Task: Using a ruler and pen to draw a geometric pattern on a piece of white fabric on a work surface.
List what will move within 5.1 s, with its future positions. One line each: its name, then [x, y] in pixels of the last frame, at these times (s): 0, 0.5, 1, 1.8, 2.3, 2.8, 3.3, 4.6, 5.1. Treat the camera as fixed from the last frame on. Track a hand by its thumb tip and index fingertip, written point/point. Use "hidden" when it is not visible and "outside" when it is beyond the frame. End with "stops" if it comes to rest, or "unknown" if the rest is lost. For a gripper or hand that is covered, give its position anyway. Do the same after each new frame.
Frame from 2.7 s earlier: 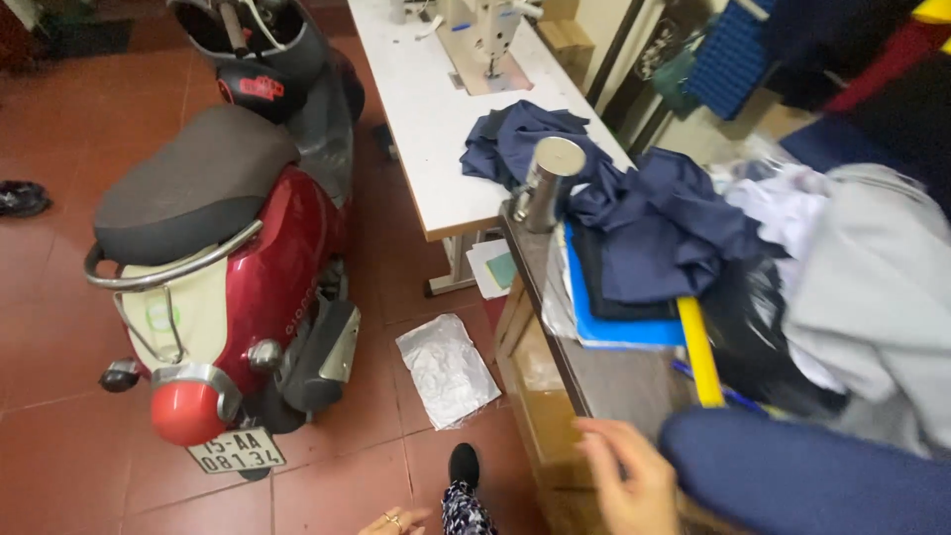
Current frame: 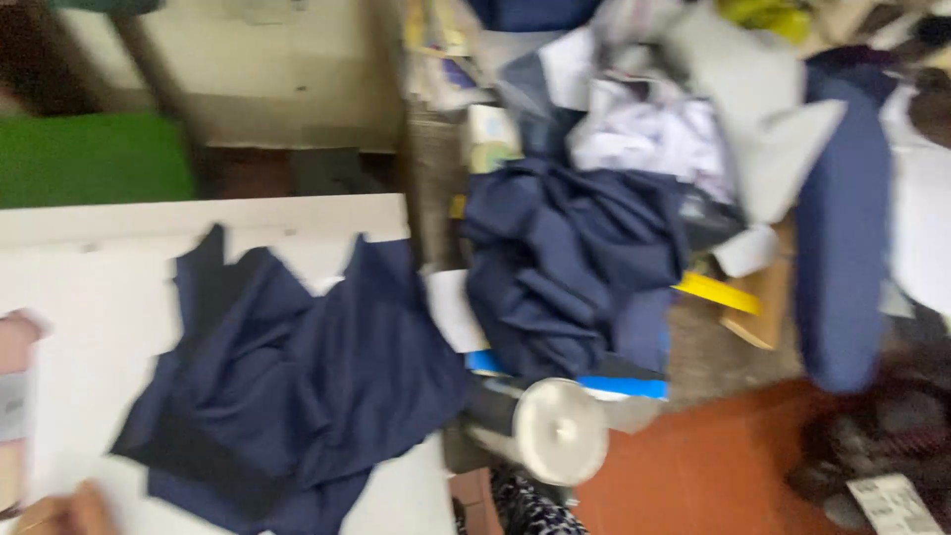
yellow ruler: [698, 287] [698, 287] [698, 287] [697, 289] [783, 434] outside outside outside outside
blue ballpoint pen: [693, 263] [693, 263] [693, 263] outside outside outside hidden outside outside

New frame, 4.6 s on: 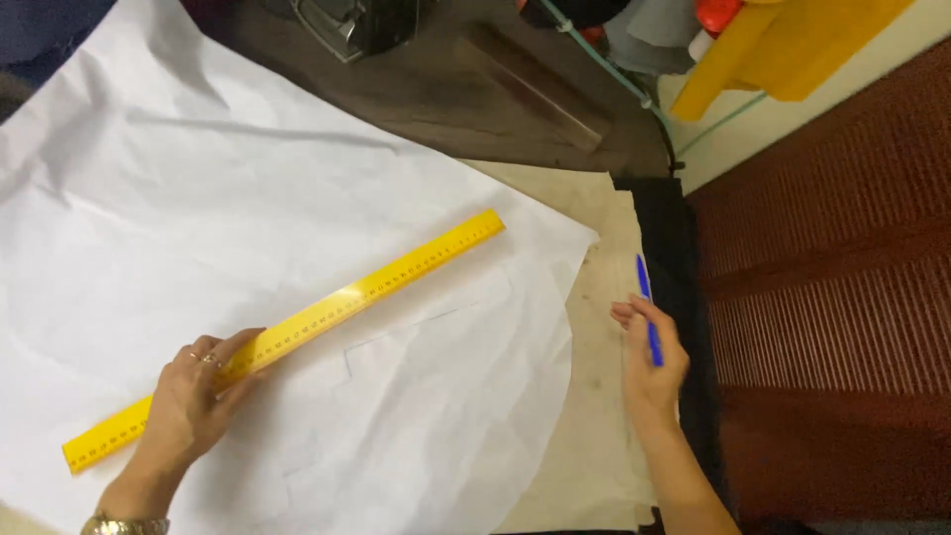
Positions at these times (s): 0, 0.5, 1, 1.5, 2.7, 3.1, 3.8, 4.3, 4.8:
yellow ruler: [290, 336] [290, 358] [285, 360] [294, 357] [295, 358] [315, 354] [303, 354] stops
blue ballpoint pen: [649, 311] [591, 274] [592, 269] [602, 268] [596, 271] [596, 274] [595, 270] [596, 267] [552, 261]
left hand: [258, 374]/[258, 330] [268, 384]/[271, 341] [272, 382]/[277, 339] [271, 382]/[276, 339] [273, 385]/[277, 343] [278, 382]/[277, 345] [275, 381]/[278, 336] [270, 387]/[277, 341] [269, 387]/[274, 342]
right hand: [641, 319]/[633, 301] [578, 281]/[569, 269] [576, 278]/[567, 267] [587, 275]/[579, 269] [583, 277]/[576, 272] [583, 278]/[576, 274] [581, 276]/[574, 272] [581, 275]/[574, 270] [546, 277]/[527, 268]

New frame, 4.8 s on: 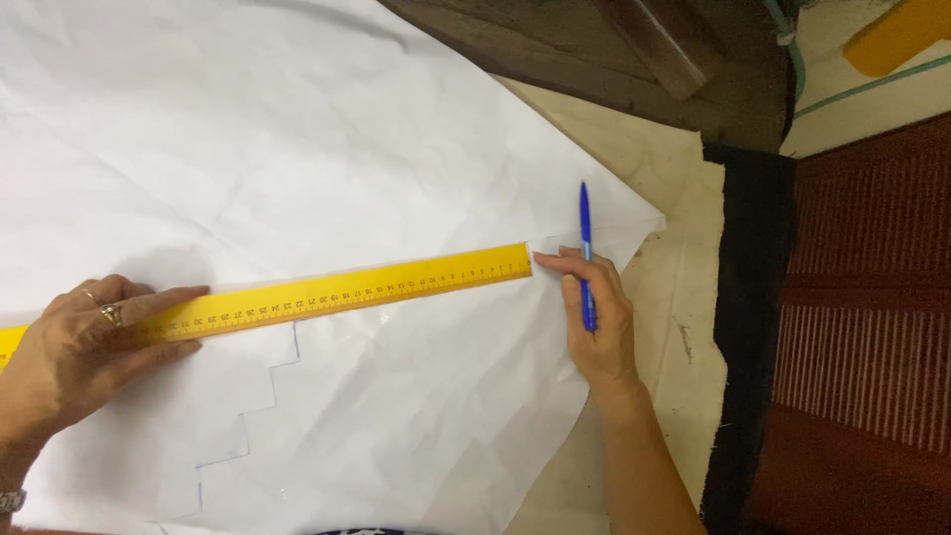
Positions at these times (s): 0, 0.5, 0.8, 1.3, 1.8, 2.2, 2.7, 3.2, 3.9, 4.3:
blue ballpoint pen: [587, 254] [566, 253] [566, 251] [567, 250] [568, 248] [570, 248] [585, 248] [433, 212] [359, 229] [382, 221]
left hand: [185, 346]/[197, 290] [191, 348]/[189, 289] [192, 344]/[192, 289] [204, 344]/[194, 285] [289, 323]/[306, 307] [392, 337]/[390, 308] [451, 314]/[475, 268] [453, 312]/[470, 269] [462, 312]/[424, 302] [453, 315]/[421, 305]
right hand: [573, 277]/[548, 257] [550, 276]/[527, 261] [551, 275]/[528, 259] [552, 274]/[535, 260] [553, 273]/[537, 269] [554, 270]/[536, 263] [576, 265]/[557, 247] [414, 220]/[417, 222] [335, 245]/[342, 242] [355, 236]/[364, 235]

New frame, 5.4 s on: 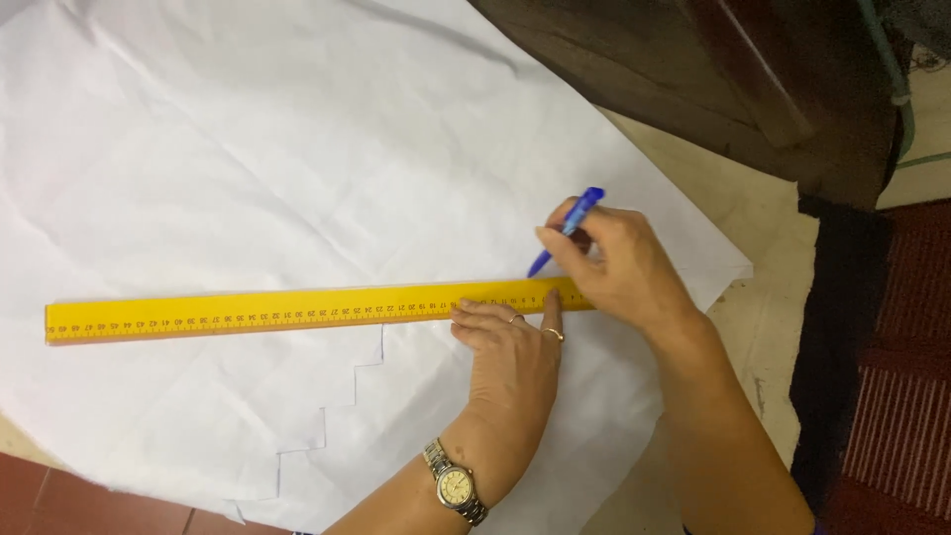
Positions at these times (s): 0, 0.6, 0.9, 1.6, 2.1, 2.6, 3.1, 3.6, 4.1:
blue ballpoint pen: [566, 232] [555, 234] [582, 236] [645, 233] [653, 230] [518, 245] [419, 231] [729, 341] [727, 353]
left hand: [527, 343]/[547, 294] [523, 334]/[553, 295] [527, 333]/[564, 290] [527, 329]/[565, 291] [528, 329]/[564, 289] [524, 329]/[494, 307] [520, 335]/[521, 301] [364, 323]/[360, 289] [350, 325]/[344, 284]
right hand: [540, 237]/[544, 239] [537, 236]/[541, 242] [563, 236]/[572, 244] [621, 233]/[623, 241] [633, 229]/[638, 244] [502, 243]/[533, 259] [399, 238]/[393, 250] [715, 314]/[719, 325] [722, 334]/[713, 329]

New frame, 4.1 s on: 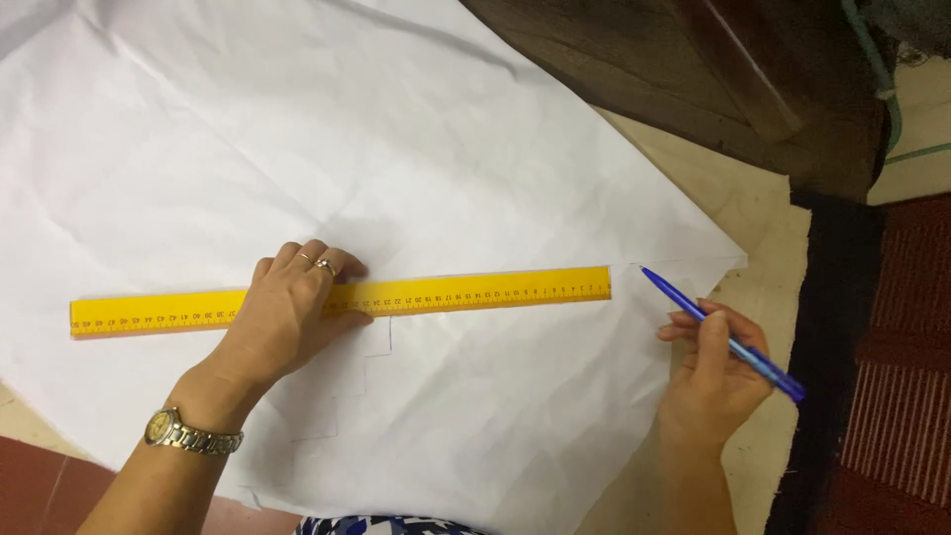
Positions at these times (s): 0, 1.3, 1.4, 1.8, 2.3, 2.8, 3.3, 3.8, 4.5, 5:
yellow ruler: [342, 300] [344, 300] [347, 299] [346, 301] [345, 299] [343, 266] [430, 349] [433, 337] stops
blue ballpoint pen: [724, 334] [517, 357] [515, 355] [507, 351] [506, 349] [550, 327] [557, 311] [528, 303] [511, 306] [507, 302]
left hand: [361, 317]/[355, 277] [354, 320]/[357, 280] [355, 319]/[357, 280] [356, 320]/[356, 282] [355, 319]/[354, 281] [342, 285]/[323, 282] [422, 332]/[415, 333] [424, 336]/[420, 344] stops
right hand: [718, 317]/[710, 312] [487, 335]/[481, 331] [484, 337]/[478, 332] [478, 334]/[470, 327] [478, 332]/[472, 325] [528, 313]/[516, 308] [534, 300]/[521, 289] [498, 295]/[487, 285] [480, 300]/[471, 291] [475, 297]/[468, 295]

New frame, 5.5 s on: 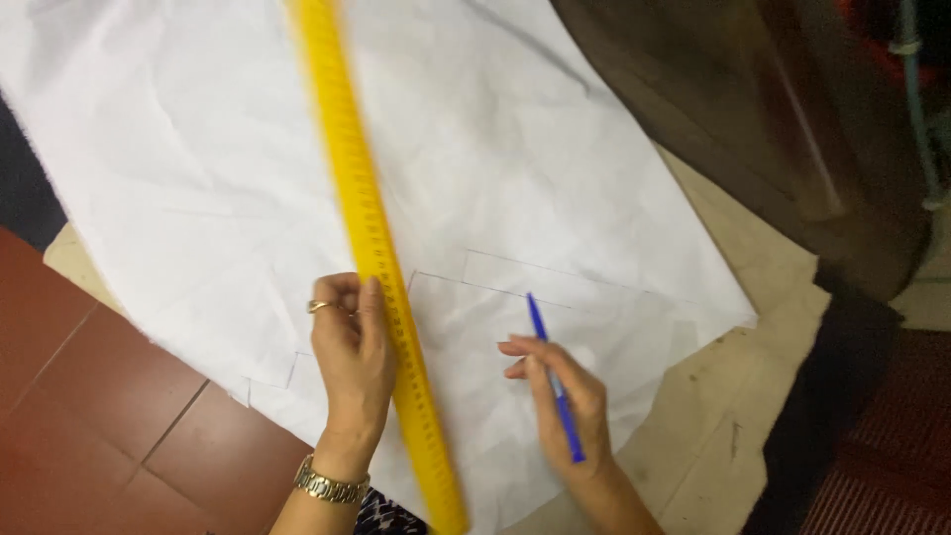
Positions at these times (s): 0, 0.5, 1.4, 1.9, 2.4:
yellow ruler: [376, 267] [677, 347] [770, 420] [760, 428] [758, 454]
blue ballpoint pen: [556, 377] [715, 473] [764, 493] [695, 491] [694, 488]
left hand: [375, 285]/[375, 294] [583, 454]/[585, 448] [247, 421]/[258, 414] [81, 353]/[88, 333] [136, 353]/[134, 335]
right hand: [529, 365]/[514, 341] [669, 458]/[708, 431] [722, 469]/[778, 463] [692, 471]/[698, 450] [694, 469]/[691, 449]

